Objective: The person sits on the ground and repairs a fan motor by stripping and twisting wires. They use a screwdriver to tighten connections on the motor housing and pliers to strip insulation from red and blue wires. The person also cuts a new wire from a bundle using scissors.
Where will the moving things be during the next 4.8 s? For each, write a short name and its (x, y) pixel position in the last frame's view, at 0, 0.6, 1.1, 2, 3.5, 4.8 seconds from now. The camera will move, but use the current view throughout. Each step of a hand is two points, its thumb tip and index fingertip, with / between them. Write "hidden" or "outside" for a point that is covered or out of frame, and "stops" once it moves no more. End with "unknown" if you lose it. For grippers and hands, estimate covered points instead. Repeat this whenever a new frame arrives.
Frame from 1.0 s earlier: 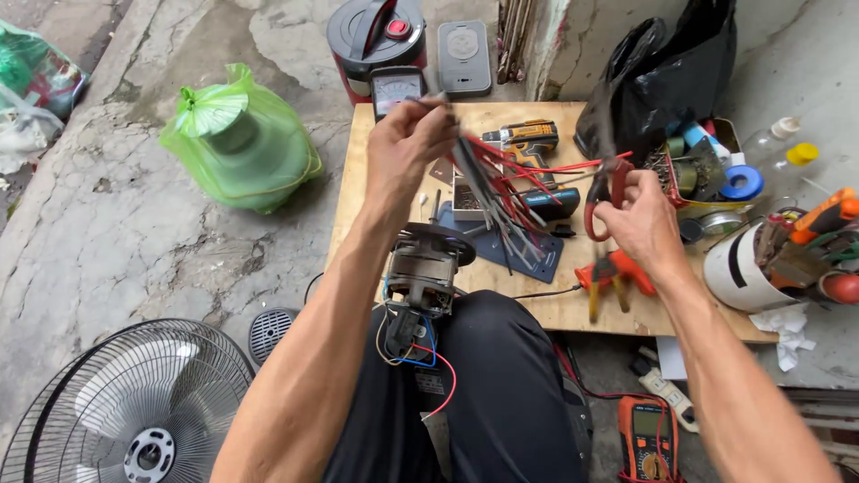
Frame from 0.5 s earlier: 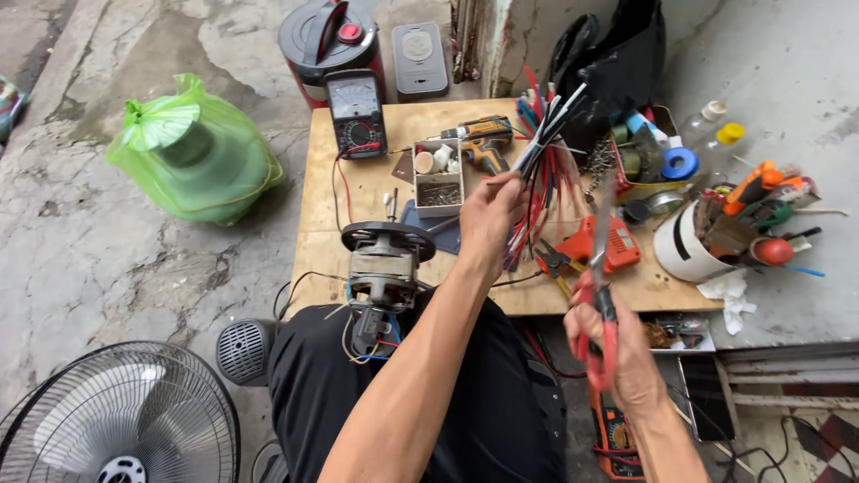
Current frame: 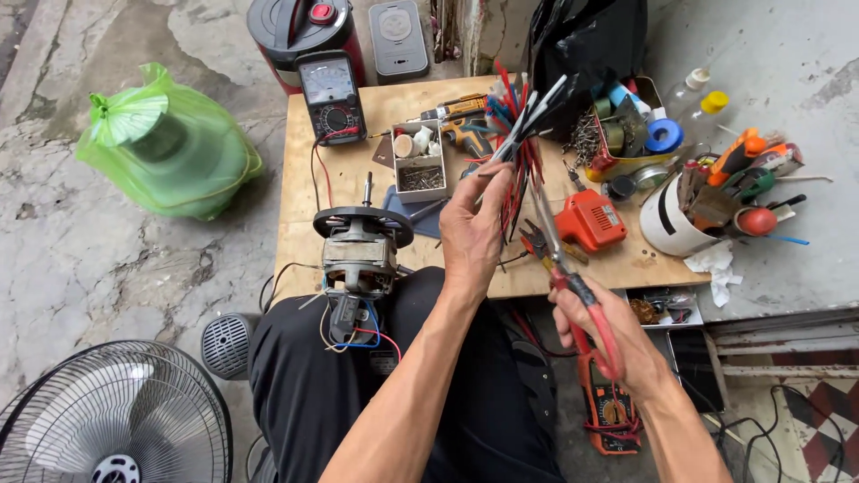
red-handled scissors: (570, 282) (541, 312) (538, 301) (531, 305) (553, 312) (533, 296)
bundle of red, grey and black wire sleeves: (517, 150) (572, 209) (584, 209) (579, 210) (570, 210) (561, 195)
left hand: (505, 177)/(513, 170) (481, 195)/(492, 182) (492, 212)/(503, 192) (486, 211)/(496, 199) (489, 205)/(486, 196) (499, 211)/(503, 202)
right hand: (557, 294)/(546, 302) (535, 319)/(518, 342) (522, 305)/(528, 348) (515, 308)/(521, 343) (540, 313)/(532, 347) (515, 302)/(517, 320)

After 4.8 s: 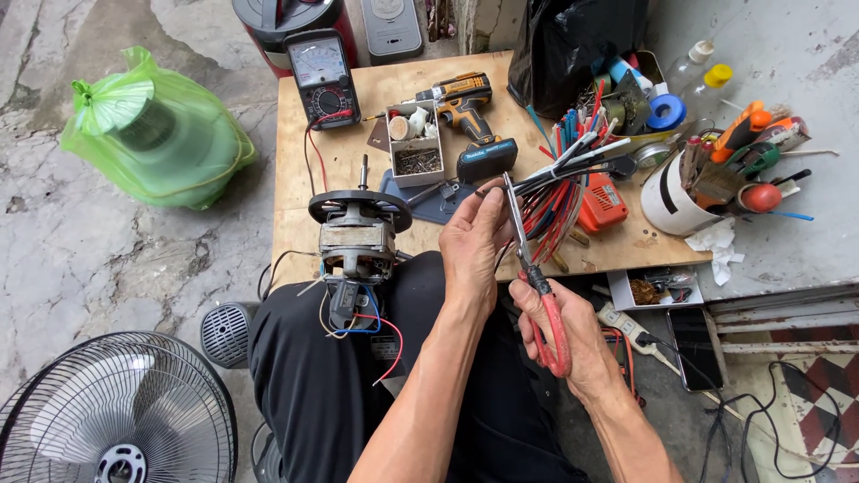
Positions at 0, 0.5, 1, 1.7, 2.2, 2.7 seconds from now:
red-handled scissors: (534, 278) (533, 278) (541, 263) (505, 201) (476, 145) (469, 170)
bundle of red, grey and black wire sleeves: (561, 174) (559, 175) (563, 161) (578, 152) (578, 152) (563, 161)
left hand: (497, 193)/(501, 184) (490, 193)/(496, 188) (486, 181)/(488, 176) (469, 198)/(473, 189) (480, 191)/(489, 185) (483, 193)/(490, 189)
right hand: (515, 285)/(516, 304) (519, 281)/(514, 309) (507, 267)/(515, 292) (481, 216)/(487, 231) (507, 169)/(507, 183) (566, 185)/(586, 170)

